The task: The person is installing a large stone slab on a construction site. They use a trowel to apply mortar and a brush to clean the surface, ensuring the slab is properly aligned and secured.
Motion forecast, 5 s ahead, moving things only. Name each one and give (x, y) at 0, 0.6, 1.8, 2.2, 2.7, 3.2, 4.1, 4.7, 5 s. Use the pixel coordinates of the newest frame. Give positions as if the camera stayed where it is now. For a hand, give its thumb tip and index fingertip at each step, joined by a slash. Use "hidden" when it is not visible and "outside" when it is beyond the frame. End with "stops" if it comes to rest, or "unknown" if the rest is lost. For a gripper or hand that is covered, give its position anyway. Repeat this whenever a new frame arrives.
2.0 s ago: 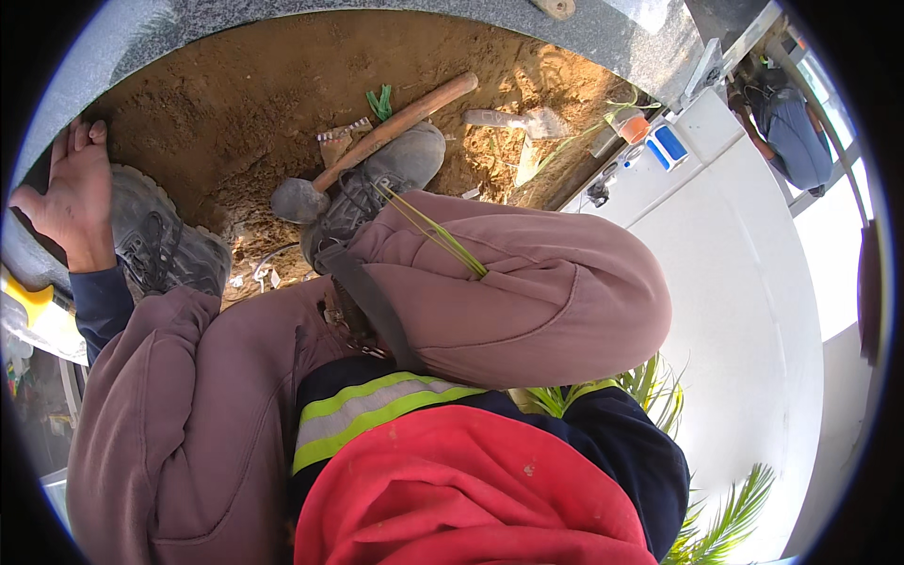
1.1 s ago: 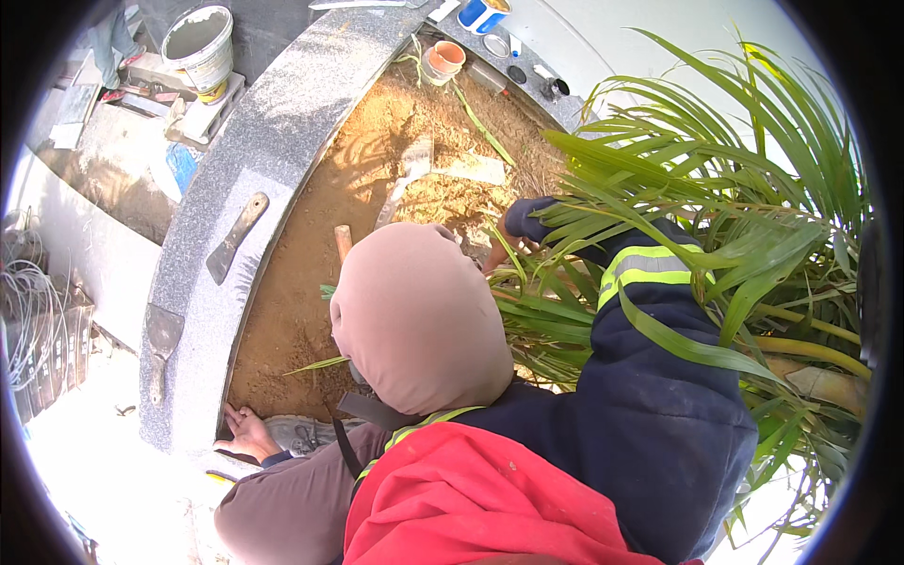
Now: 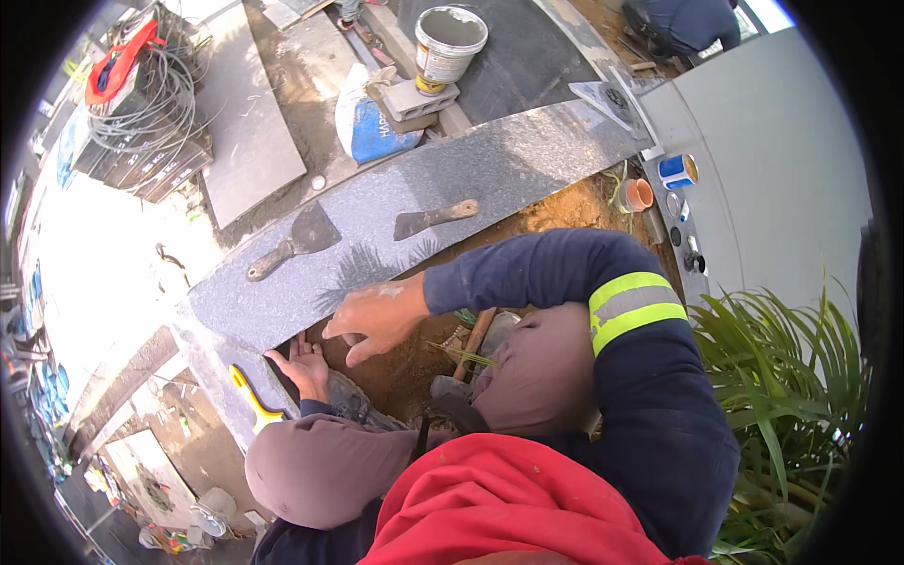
left hand: (264, 353)/(296, 337) (280, 342)/(303, 320) (274, 345)/(304, 323) stops
right hand: (355, 365)/(341, 339) (368, 332)/(352, 311) (366, 327)/(352, 306) stops

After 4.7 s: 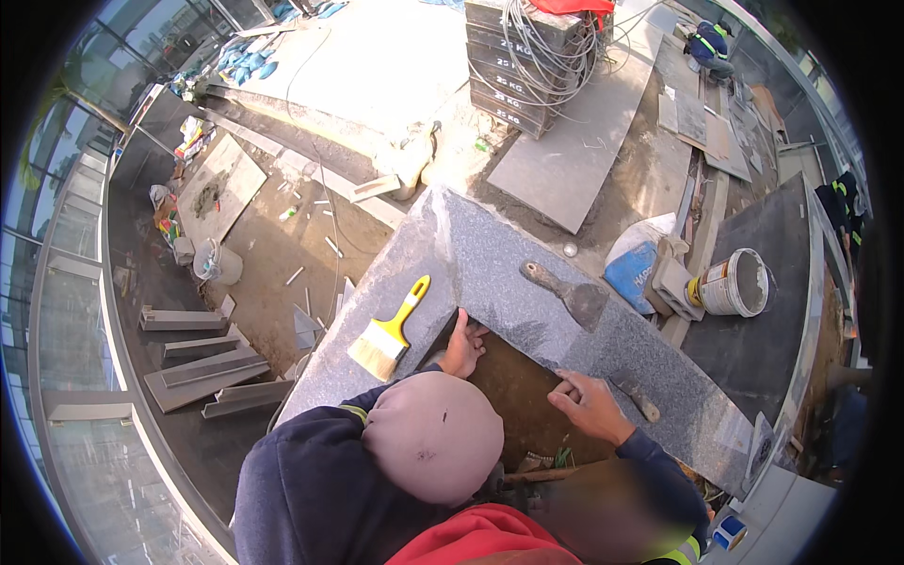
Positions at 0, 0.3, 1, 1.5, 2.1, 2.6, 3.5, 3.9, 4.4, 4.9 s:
left hand: (461, 308)/(486, 322) (461, 303)/(486, 318) (461, 304)/(487, 317) (461, 305)/(486, 316) (453, 302)/(478, 317) (452, 299)/(471, 317) stops
right hand: (554, 398)/(558, 373) (553, 394)/(559, 369) (551, 393)/(557, 370) (552, 394)/(557, 369) (548, 391)/(554, 369) (572, 377)/(578, 353) (559, 386)/(565, 365) (548, 390)/(557, 366) stops

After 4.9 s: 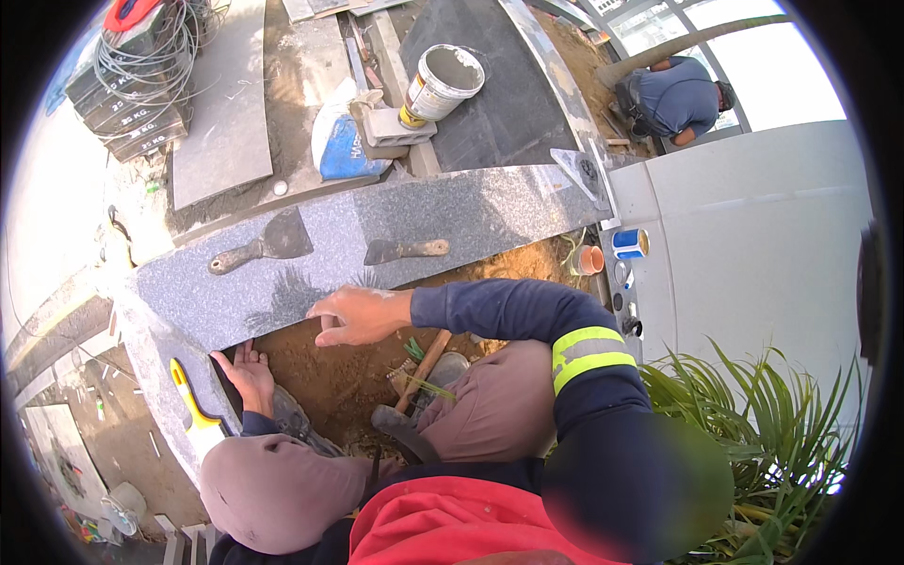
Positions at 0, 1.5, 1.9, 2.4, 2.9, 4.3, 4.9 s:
yellow-handled paintbrush: (196, 414) (196, 414) (196, 414) (203, 420) (155, 270) (548, 35) hidden
right hand: (323, 345)/(314, 314) (324, 341)/(318, 318) (284, 332)/(264, 304) (197, 407)/(192, 406) (209, 267)/(216, 242) (250, 315)/(220, 299) (274, 280)/(251, 265)

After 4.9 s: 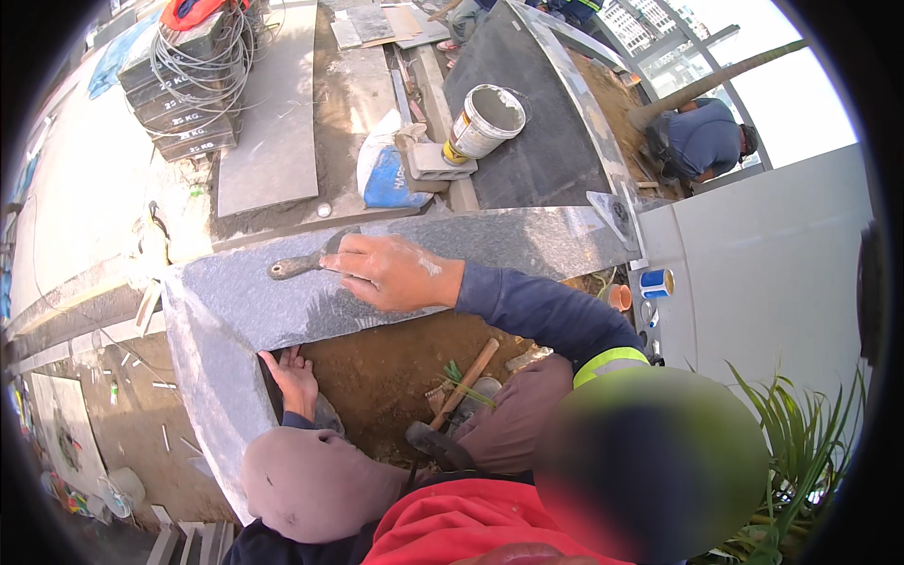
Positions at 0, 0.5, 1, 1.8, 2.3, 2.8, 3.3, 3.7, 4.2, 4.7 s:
right hand: (347, 287)/(326, 271) (343, 287)/(325, 267) (352, 266)/(336, 249) (354, 271)/(338, 254) (356, 275)/(339, 257) (355, 275)/(338, 258) (379, 226)/(365, 207) (389, 223)/(373, 202) (390, 228)/(373, 207) (385, 236)/(372, 216)

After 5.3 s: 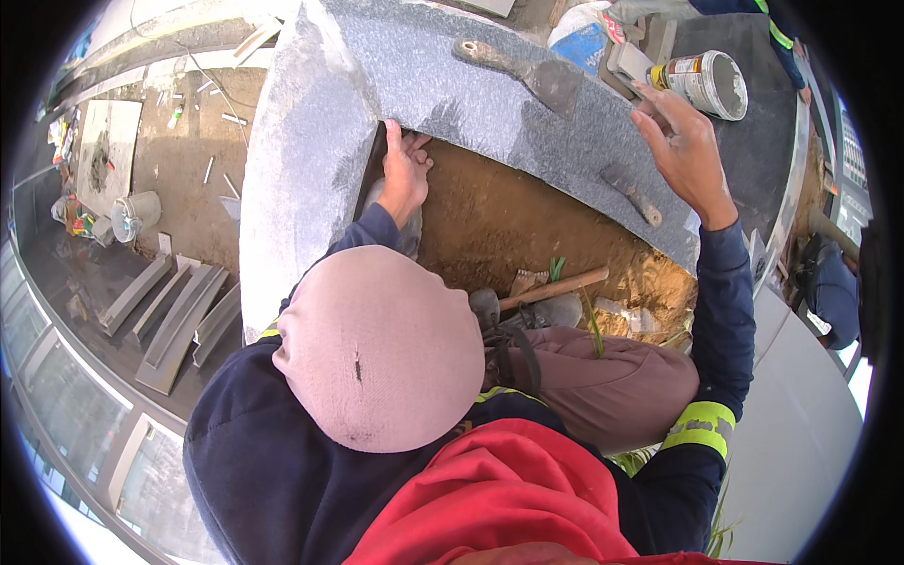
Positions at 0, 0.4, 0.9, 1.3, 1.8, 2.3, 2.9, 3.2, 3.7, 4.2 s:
right hand: (638, 116)/(637, 85) (635, 118)/(632, 87) (616, 109)/(618, 84) (619, 116)/(620, 91) (618, 118)/(619, 93) (614, 119)/(614, 92) stops

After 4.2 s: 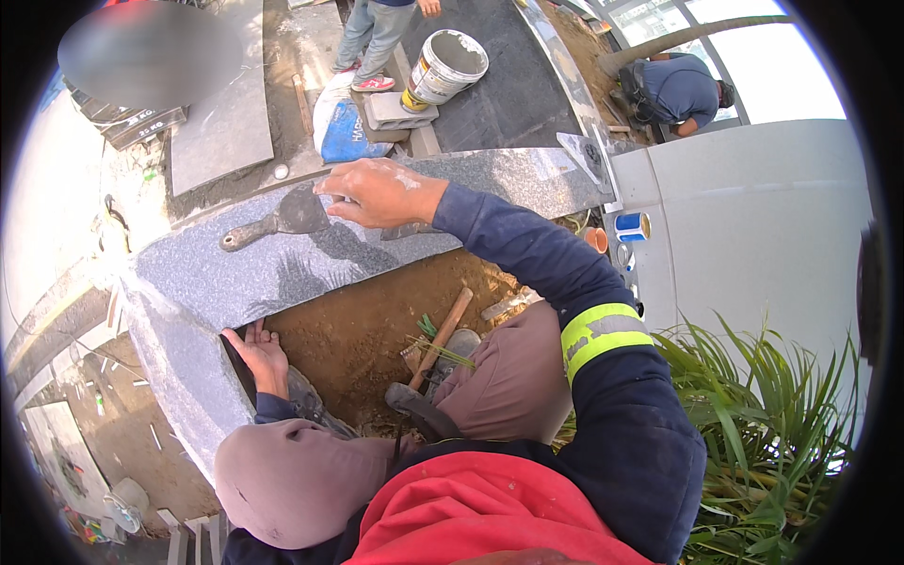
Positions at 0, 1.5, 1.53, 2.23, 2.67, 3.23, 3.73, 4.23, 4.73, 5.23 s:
right hand: (334, 213)/(321, 191) (335, 217)/(320, 198) (336, 218)/(320, 199) (529, 72)/(536, 53) (570, 72)/(581, 51) (590, 97)/(600, 77) (597, 94)/(606, 75) (593, 90)/(601, 71) (599, 89)/(605, 70) (613, 96)/(612, 84)

